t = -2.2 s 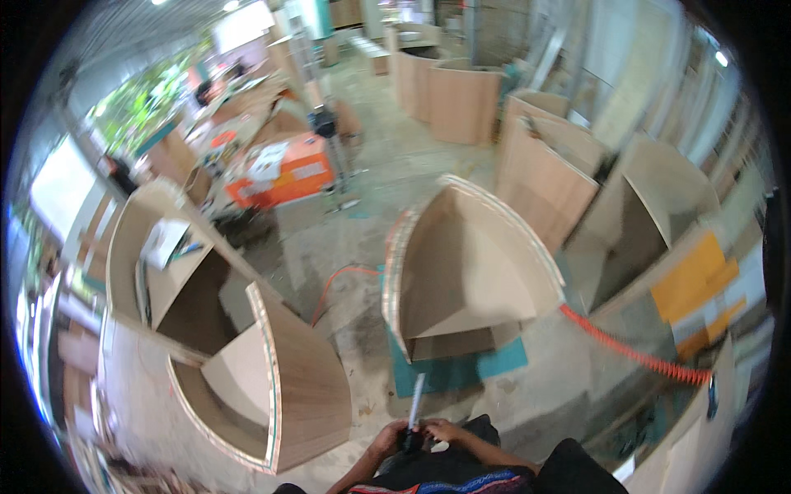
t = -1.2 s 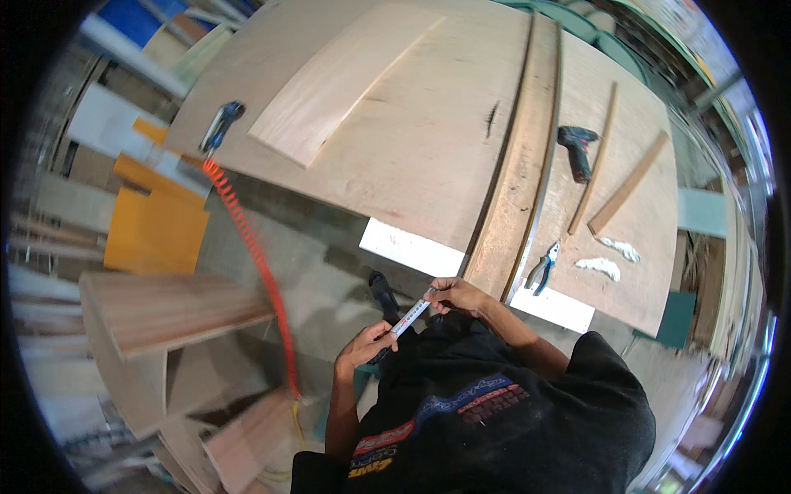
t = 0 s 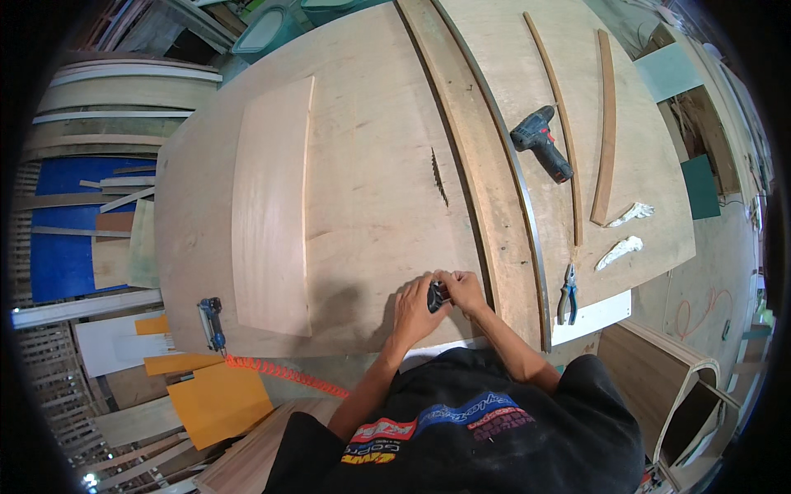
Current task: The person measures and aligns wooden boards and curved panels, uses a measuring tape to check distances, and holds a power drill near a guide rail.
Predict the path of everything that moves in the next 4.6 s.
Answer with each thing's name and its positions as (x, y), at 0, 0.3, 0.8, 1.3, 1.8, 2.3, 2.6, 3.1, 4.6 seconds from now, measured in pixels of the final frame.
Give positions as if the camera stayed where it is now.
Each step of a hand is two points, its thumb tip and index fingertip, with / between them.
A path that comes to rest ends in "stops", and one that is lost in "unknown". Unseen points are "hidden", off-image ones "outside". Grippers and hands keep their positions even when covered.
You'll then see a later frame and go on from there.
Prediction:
black tape measure: (436, 295) (407, 265) (407, 266) (388, 225) (394, 217) (396, 216) (394, 215) (394, 214) (401, 344)
left hand: (445, 300)/(432, 276) (417, 267)/(415, 260) (421, 251)/(417, 255) (402, 214)/(399, 218) (407, 211)/(405, 217) (407, 211)/(404, 213) (407, 209)/(405, 214) (408, 210)/(406, 215) (395, 318)/(404, 321)
right hand: (439, 272)/(445, 288) (454, 233)/(456, 251) (432, 242)/(432, 240) (472, 212)/(481, 193) (475, 219)/(484, 200) (475, 219)/(483, 200) (475, 219)/(482, 201) (475, 219)/(484, 201) (454, 317)/(449, 311)

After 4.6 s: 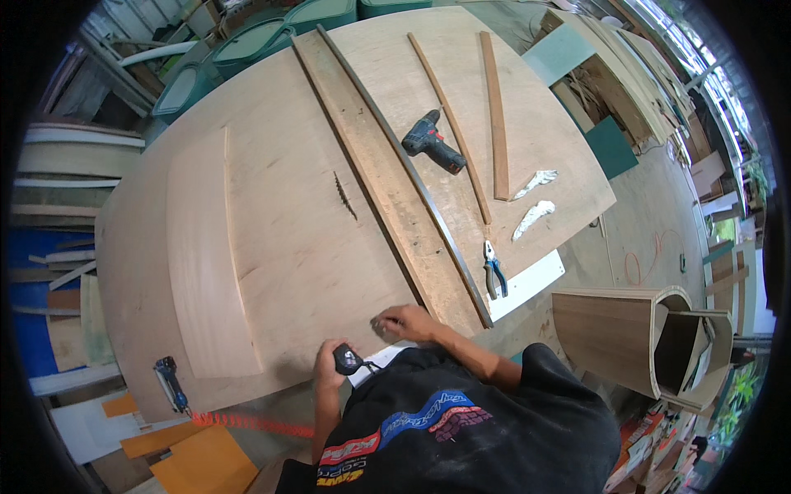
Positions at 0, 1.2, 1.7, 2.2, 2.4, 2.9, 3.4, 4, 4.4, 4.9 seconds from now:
black tape measure: (346, 359) (187, 372) (198, 382) stops
wide plywood panel: (204, 253) (204, 253) (204, 253) (204, 253) (204, 253) (204, 253) (237, 267) (292, 335) (355, 392) (402, 398)
left hand: (335, 338)/(344, 339) (193, 359)/(187, 359) (199, 337)/(188, 338) (201, 336)/(188, 341) (202, 336)/(187, 341) (202, 337)/(188, 341) (241, 360)/(223, 356) (310, 410)/(315, 416) (272, 395)/(284, 397) (336, 349)/(330, 356)
right hand: (387, 321)/(382, 317) (362, 397)/(369, 387) (351, 334)/(343, 329) (330, 340)/(316, 335) (331, 340)/(314, 333) (320, 360)/(309, 362) (291, 345)/(307, 330) (383, 407)/(396, 401) (451, 461)/(446, 453) (477, 486)/(474, 475)

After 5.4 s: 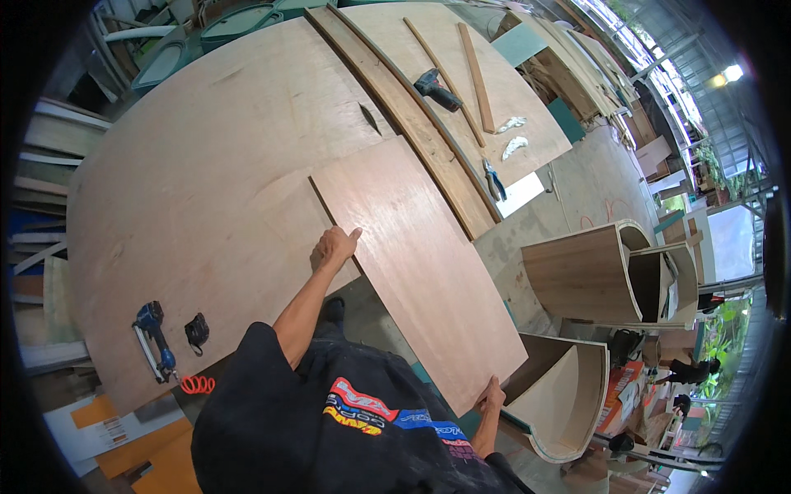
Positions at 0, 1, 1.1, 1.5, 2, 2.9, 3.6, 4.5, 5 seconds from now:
wide plywood panel: (418, 264) (389, 220) (390, 218) (372, 197) (368, 190) (352, 168) (330, 130) (314, 101) (309, 92)
left hand: (360, 231)/(339, 239) (333, 187)/(320, 199) (331, 182)/(318, 194) (313, 152)/(300, 163) (306, 138)/(291, 148) (330, 167)/(309, 179) (305, 123)/(285, 133) (353, 91)/(348, 79) unknown
right hand: (496, 375)/(486, 385) (478, 346)/(467, 359) (476, 342)/(465, 356) (457, 313)/(447, 329) (446, 287)/(436, 307) (422, 254)/(422, 274) (394, 196)/(396, 217) (374, 163)/(376, 185) (361, 144)/(362, 165)

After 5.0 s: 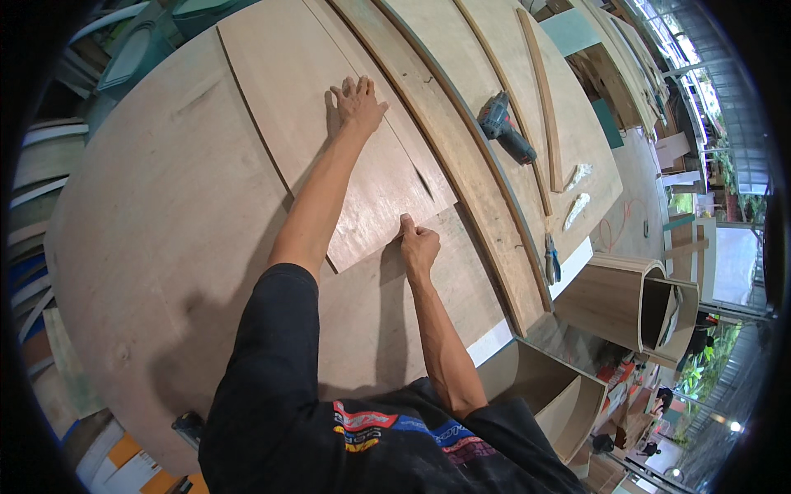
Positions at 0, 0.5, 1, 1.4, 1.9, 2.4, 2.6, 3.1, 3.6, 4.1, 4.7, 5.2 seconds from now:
wide plywood panel: (324, 123) (316, 108) (243, 114) (211, 155) (218, 183) (224, 198) (208, 193) (216, 207) (239, 236) (260, 272) (276, 289) (276, 289)
narrow plywood strip: (386, 101) (378, 79) (348, 52) (335, 34) (305, 100) (529, 144) (552, 130) (548, 134) (548, 144) stops
right hand: (406, 215)/(408, 244) (395, 205)/(401, 232) (306, 207)/(316, 210) (346, 106)/(368, 83) (336, 201)/(342, 185) (508, 255)/(529, 232) (547, 217)/(566, 204) (545, 206)/(556, 197) (399, 394)/(397, 394) (382, 339)/(362, 340) (375, 344)/(361, 344) (433, 369)/(432, 369)

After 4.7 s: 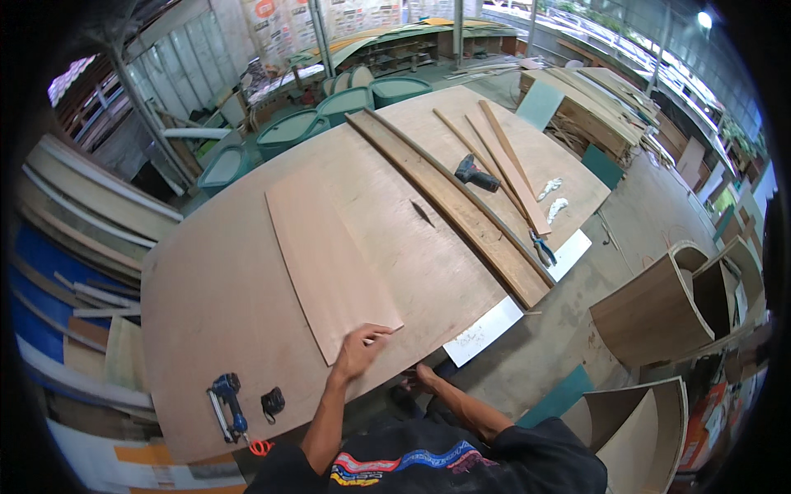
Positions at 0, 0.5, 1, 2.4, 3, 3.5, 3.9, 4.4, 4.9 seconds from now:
black tape measure: (272, 401) (272, 401) (272, 401) (272, 401) (270, 399) (355, 384) (566, 365) (612, 426) (621, 405)
left hand: (380, 346)/(376, 340) outside (664, 465)/(643, 460) (417, 329)/(412, 333) (273, 398)/(253, 398) (360, 373)/(344, 370) (566, 370)/(548, 362) (602, 425)/(584, 428) (605, 411)/(598, 407)
right hand: (408, 360)/(398, 367) (475, 403)/(476, 407) (519, 431)/(514, 433) (527, 370)/(528, 372) (525, 368)/(529, 369) (543, 400)/(541, 405) (580, 409)/(573, 408) (602, 426)/(591, 422) (609, 401)/(603, 402)

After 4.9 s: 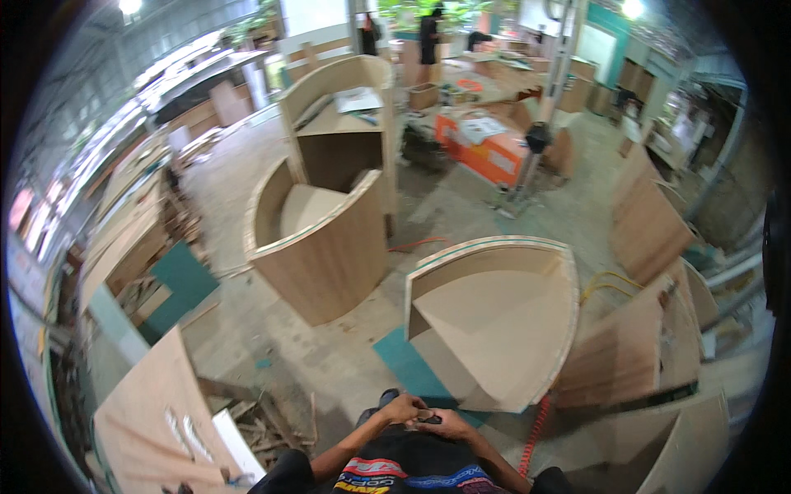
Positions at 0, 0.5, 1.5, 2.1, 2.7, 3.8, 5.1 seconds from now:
black tape measure: (429, 420) (458, 419) (473, 483) outside (471, 466) (476, 466) (486, 465)
left hand: (432, 414)/(425, 412) (431, 373)/(417, 373) (380, 407)/(365, 403) (409, 380)/(399, 377) (395, 387)/(386, 383) (401, 388)/(392, 384) (394, 393)/(384, 391)
right hand: (420, 426)/(421, 415) (445, 423)/(447, 416) (473, 478)/(465, 477) (446, 491)/(437, 490) (456, 463)/(451, 462) stops

